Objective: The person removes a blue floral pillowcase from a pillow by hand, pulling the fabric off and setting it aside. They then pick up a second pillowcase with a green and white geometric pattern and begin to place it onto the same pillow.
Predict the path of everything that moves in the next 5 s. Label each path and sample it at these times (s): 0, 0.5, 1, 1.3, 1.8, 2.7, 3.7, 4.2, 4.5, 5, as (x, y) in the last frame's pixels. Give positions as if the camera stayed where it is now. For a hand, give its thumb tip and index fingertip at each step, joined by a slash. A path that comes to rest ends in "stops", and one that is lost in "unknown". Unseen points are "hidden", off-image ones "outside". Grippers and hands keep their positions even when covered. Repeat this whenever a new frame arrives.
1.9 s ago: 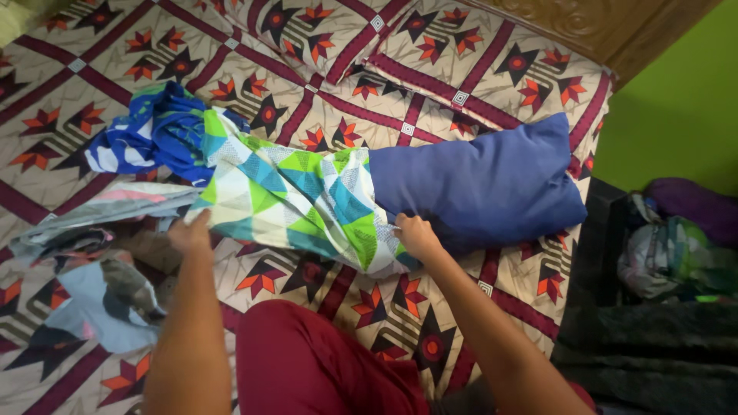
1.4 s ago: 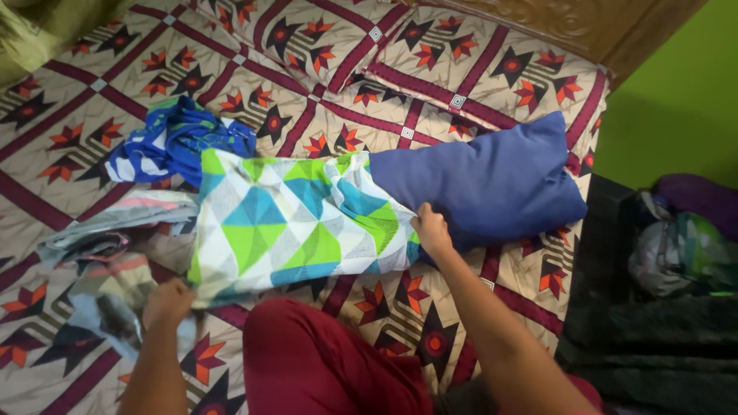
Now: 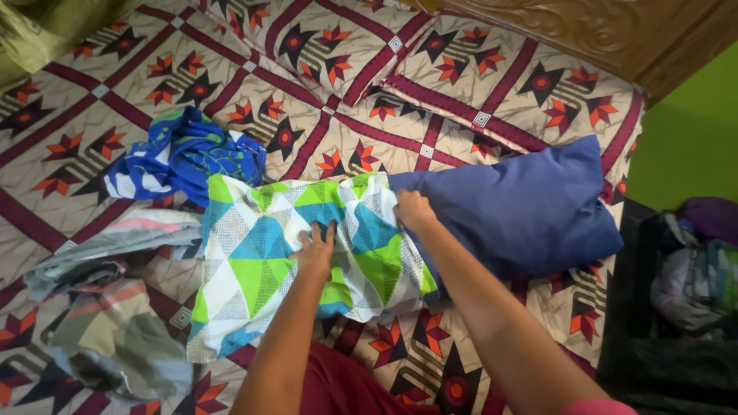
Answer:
green and white geometric pillowcase: (306, 254) (306, 257) (306, 257) (307, 257) (310, 256) (307, 254) (321, 292) (326, 286) (328, 288) (329, 293)
navy blue pillow: (510, 213) (510, 213) (510, 213) (510, 213) (510, 213) (538, 235) (559, 273) (575, 277) stops
left hand: (326, 279)/(332, 224) (325, 263)/(330, 227) (324, 261)/(329, 226) (325, 259)/(330, 226) (324, 260)/(327, 225) (340, 247)/(345, 219) (434, 214)/(430, 205) (462, 229)/(462, 218) (468, 242)/(469, 229) (490, 236)/(473, 231)
right hand: (395, 206)/(402, 199) (427, 200)/(431, 201) (391, 174)/(399, 172) (383, 183)/(390, 174) (418, 170)/(425, 169) (441, 195)/(446, 191) (457, 261)/(467, 229) (455, 268)/(466, 236) (452, 269)/(454, 249) (448, 273)/(455, 248)

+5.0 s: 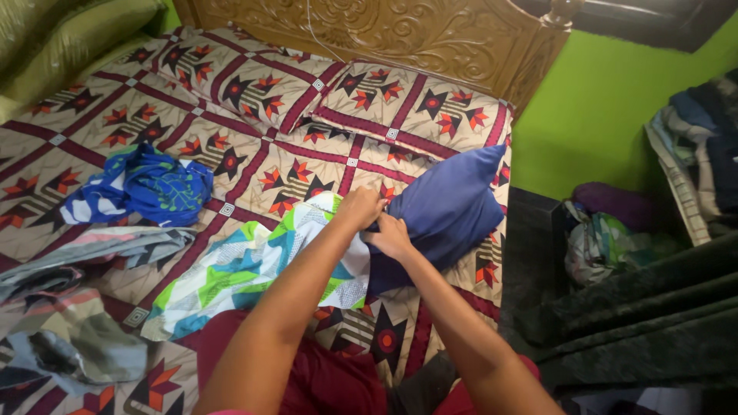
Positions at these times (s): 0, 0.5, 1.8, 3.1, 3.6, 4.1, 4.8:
green and white geometric pillowcase: (268, 259) (264, 261) (283, 247) (270, 264) (290, 254) (287, 250) (297, 258)
left hand: (386, 198)/(376, 200) (374, 176)/(362, 161) (247, 205)/(242, 190) (374, 204)/(371, 201) (344, 188)/(342, 179) (305, 204)/(310, 194) (354, 208)/(349, 198)
right hand: (364, 237)/(369, 219) (360, 228)/(363, 217) (358, 221)/(359, 213) (365, 241)/(362, 228) (370, 211)/(372, 214) (364, 216)/(374, 212) (355, 234)/(358, 219)

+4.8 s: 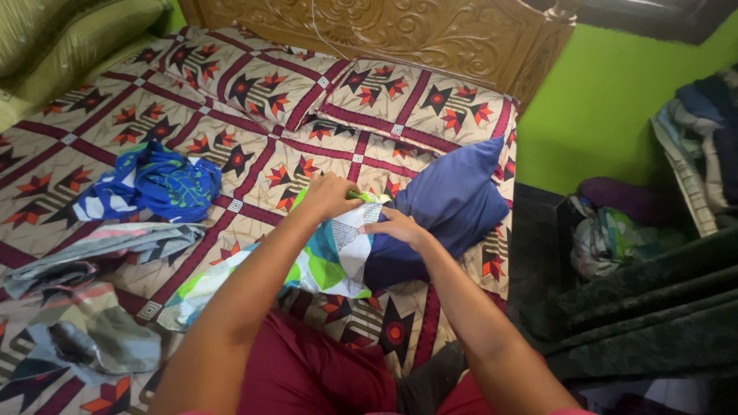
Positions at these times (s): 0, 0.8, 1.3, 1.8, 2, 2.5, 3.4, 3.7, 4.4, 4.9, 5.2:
green and white geometric pillowcase: (306, 254) (308, 254) (309, 257) (314, 253) (313, 252) (301, 244) (277, 245) (266, 243) stops
navy blue pillow: (443, 207) (448, 207) (443, 206) (451, 202) (446, 203) (442, 201) (430, 206) (428, 203) (413, 199) stops
left hand: (361, 204)/(357, 195) (361, 218)/(370, 189) (348, 241)/(355, 196) (351, 239)/(345, 197) (348, 237)/(336, 200) (288, 237)/(294, 206) (249, 202)/(230, 181) (298, 244)/(308, 216) (344, 270)/(354, 250) (357, 268)/(358, 267) (359, 269)/(360, 268)
right hand: (362, 230)/(366, 216) (371, 216)/(367, 219) (390, 206)/(387, 217) (396, 204)/(389, 209) (376, 218)/(379, 211) (377, 206)/(380, 204) (349, 212)/(355, 202) (345, 224)/(358, 188) (367, 272)/(364, 241) (380, 298)/(371, 263) (388, 294)/(367, 262)

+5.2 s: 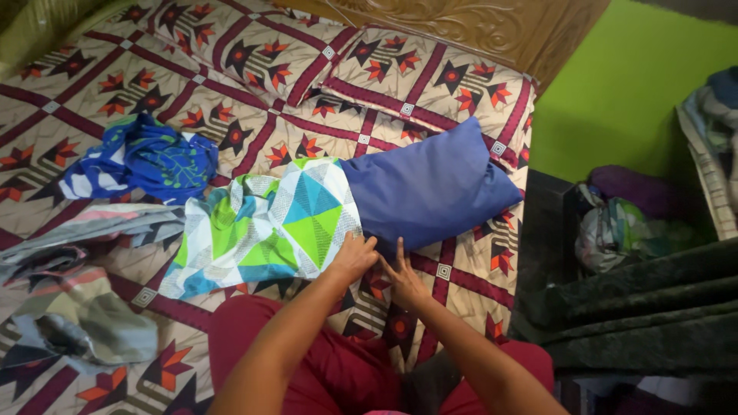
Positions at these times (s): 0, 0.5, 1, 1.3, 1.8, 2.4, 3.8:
left hand: (370, 258)/(370, 257) (372, 257)/(375, 253) (358, 252)/(366, 247) (364, 262)/(363, 264) (369, 265)/(370, 264) (385, 282)/(384, 271) (329, 254)/(319, 229)
right hand: (398, 285)/(378, 252) (396, 272)/(392, 254) (394, 250)/(402, 247) (391, 242)/(394, 244) (392, 240)/(400, 237) (379, 242)/(382, 242) (365, 255)/(372, 250)

